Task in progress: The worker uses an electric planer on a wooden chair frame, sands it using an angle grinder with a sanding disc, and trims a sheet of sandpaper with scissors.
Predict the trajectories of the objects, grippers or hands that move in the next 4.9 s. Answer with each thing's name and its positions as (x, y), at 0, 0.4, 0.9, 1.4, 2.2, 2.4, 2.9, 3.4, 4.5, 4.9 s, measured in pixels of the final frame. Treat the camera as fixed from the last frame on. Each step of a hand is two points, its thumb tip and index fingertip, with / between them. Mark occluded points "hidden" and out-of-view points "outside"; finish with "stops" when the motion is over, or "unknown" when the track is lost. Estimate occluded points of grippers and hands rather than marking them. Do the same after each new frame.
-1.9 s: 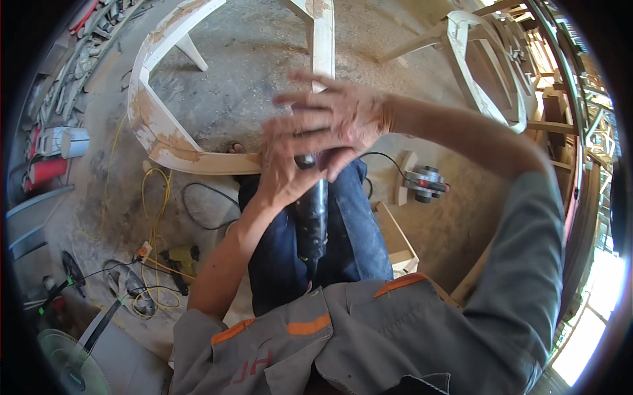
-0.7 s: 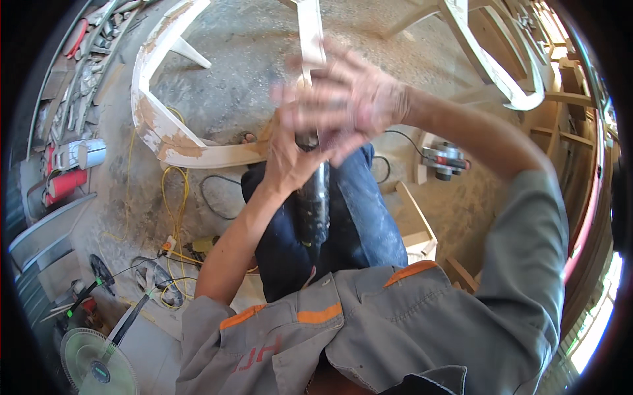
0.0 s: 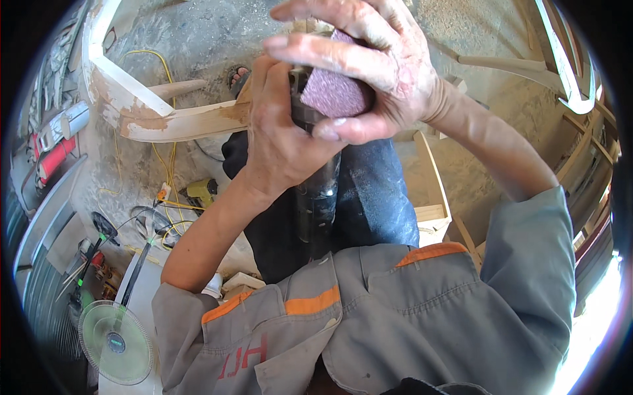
angle grinder: (316, 178) (318, 174) (314, 171) (320, 171) (337, 138) (350, 163) (284, 104) (281, 94) (295, 93) (301, 120)
square sandpaper sheet: (336, 87) (352, 76) (358, 65) (351, 53) (349, 74) (362, 63) (274, 31) (286, 21) (297, 30) (311, 34)
green-handled scissors: hidden hidden hidden hidden hidden hidden (516, 345) (519, 330) (520, 318) (520, 325)
left hand: (352, 123)/(309, 55) (349, 115)/(316, 61) (353, 116)/(307, 48) (357, 130)/(321, 53) (363, 125)/(311, 62) (363, 122)/(315, 62) (298, 78)/(257, 51) (321, 79)/(240, 48) (314, 83)/(248, 54) (323, 89)/(261, 54)
right hand: (333, 137)/(280, 31) (309, 89)/outside unknown

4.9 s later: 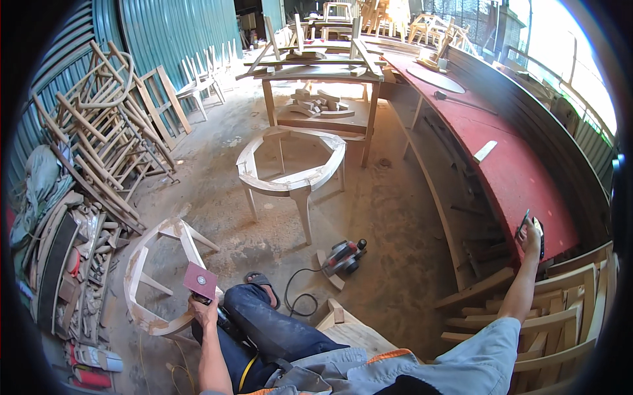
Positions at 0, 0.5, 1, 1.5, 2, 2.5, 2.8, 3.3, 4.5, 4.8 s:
angle grinder: (220, 316) (210, 312) (211, 345) (235, 350) (213, 365) (212, 364) (217, 368) (215, 370) (217, 365) (218, 363)
square sandpaper sheet: (201, 280) (164, 266) (213, 306) (240, 310) (204, 328) (180, 329) (190, 330) stops
green-handled scissors: (524, 223) (402, 249) (233, 315) (246, 307) (200, 318) (200, 355) (202, 354) (202, 360) (204, 354) (201, 354)
left hand: (215, 297)/(193, 294) (184, 280)/(201, 284) (219, 336)/(172, 320) (182, 351)/(181, 313) (192, 348)/(215, 331) (178, 347)/(192, 330) (186, 352)/(199, 337) (188, 355)/(196, 340) (186, 347)/(197, 339) (188, 344)/(200, 337)
right hand: (527, 217)/(527, 221) (398, 235)/(391, 224) (239, 305)/(232, 305) (257, 293)/(226, 307) (199, 319)/(219, 329) (236, 357)/(236, 344) (231, 346)/(229, 335) (229, 358)/(228, 346) (229, 354)/(228, 337) (228, 352)/(231, 341)

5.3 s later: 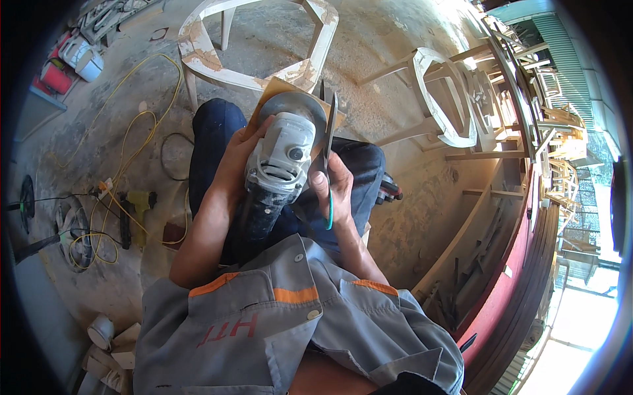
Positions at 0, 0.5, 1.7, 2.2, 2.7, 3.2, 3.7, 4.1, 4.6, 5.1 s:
angle grinder: (274, 175) (283, 181) (296, 188) (305, 190) (310, 191) (316, 196) (312, 192) (315, 196) (318, 201) (322, 207)
square sandpaper sheet: (297, 103) (304, 106) (310, 103) (323, 110) (334, 116) (337, 124) (339, 128) (340, 127) (346, 131) (351, 135)
green-handled scissors: (327, 158) (333, 160) (351, 159) (361, 164) (371, 174) (377, 172) (379, 176) (379, 172) (388, 177) (392, 183)
left hand: (269, 119)/(286, 123) (277, 123)/(291, 124) (297, 129)/(306, 133) (311, 137)/(315, 141) (320, 138)/(326, 128) (331, 142)/(339, 128) (328, 137)/(335, 141) (328, 137)/(339, 142) unknown
right hand: (307, 175)/(309, 155) (313, 176)/(317, 157) (335, 185)/(335, 157) (345, 190)/(345, 164) (359, 197)/(359, 169) (370, 194)/(365, 167) (368, 199)/(367, 178) (361, 196)/(365, 173) (374, 205)/(382, 178) (379, 213)/(384, 182)

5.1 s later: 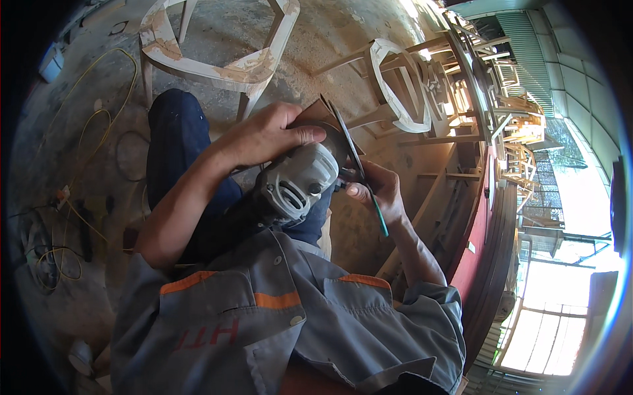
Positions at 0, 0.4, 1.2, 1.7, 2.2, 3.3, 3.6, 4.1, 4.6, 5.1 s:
angle grinder: (289, 190) (292, 191) (291, 187) (297, 191) (300, 194) (294, 195) (293, 194) (299, 193) stops
square sandpaper sheet: (316, 117) (321, 120) (316, 124) (325, 130) (327, 129) (330, 123) (328, 125) (334, 133) (338, 137) (337, 141)
green-handled scissors: (356, 163) (357, 167) (352, 170) (358, 172) (359, 173) stops
left hand: (323, 135)/(321, 135) (333, 140)/(325, 135) (309, 139)/(315, 133) (321, 143)/(328, 133) (330, 147)/(335, 137) (335, 155)/(332, 145) (332, 151)/(321, 140) (322, 147)/(327, 142) (329, 147)/(331, 145) (333, 149)/(333, 145)
right hand: (347, 192)/(347, 163) (346, 186)/(344, 166) (344, 188)/(340, 180) (348, 192)/(344, 177) (347, 194)/(342, 172) (347, 198)/(346, 179) (347, 195)/(345, 175) (356, 193)/(345, 170) (350, 194)/(347, 177) (353, 193)/(350, 174)

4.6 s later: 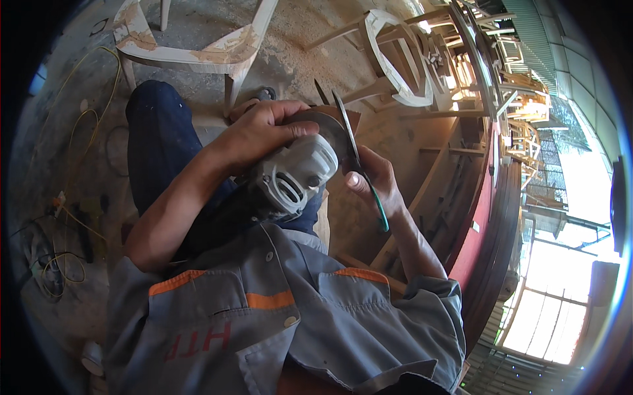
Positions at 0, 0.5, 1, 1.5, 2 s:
angle grinder: (287, 186) (284, 186) (288, 187) (273, 181) (267, 184)
left hand: (315, 129)/(320, 125) (320, 130)/(322, 125) (317, 129)/(317, 125) (304, 121)/(309, 120) (305, 122)/(311, 117)
right hand: (343, 181)/(340, 160) (345, 179)/(343, 156) (356, 188)/(341, 166) (340, 184)/(340, 164) (342, 186)/(342, 159)

